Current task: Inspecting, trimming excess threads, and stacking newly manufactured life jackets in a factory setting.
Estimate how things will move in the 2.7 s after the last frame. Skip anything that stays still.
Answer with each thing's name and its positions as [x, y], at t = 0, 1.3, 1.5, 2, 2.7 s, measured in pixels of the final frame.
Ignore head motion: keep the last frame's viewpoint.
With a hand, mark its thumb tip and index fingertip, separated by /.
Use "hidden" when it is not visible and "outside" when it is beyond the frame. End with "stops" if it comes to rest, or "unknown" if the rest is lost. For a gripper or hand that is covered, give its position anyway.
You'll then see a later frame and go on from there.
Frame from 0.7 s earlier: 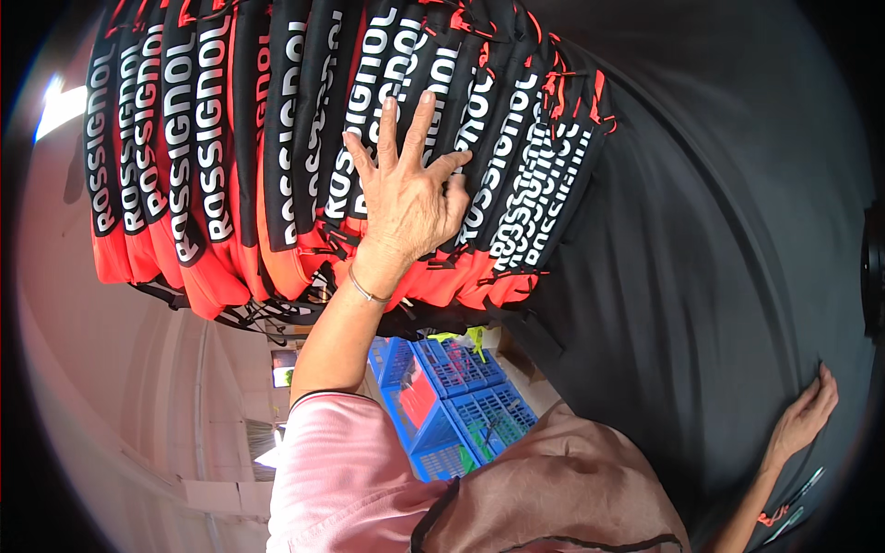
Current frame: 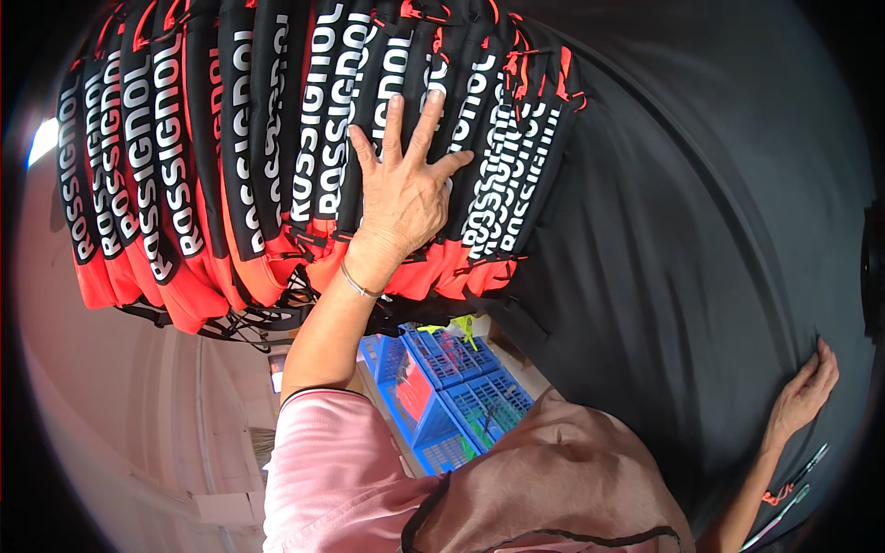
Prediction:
left hand: [440, 179]/[465, 158] [498, 179]/[484, 157] [503, 183]/[480, 159] [493, 170]/[508, 168] [516, 181]/[522, 161]

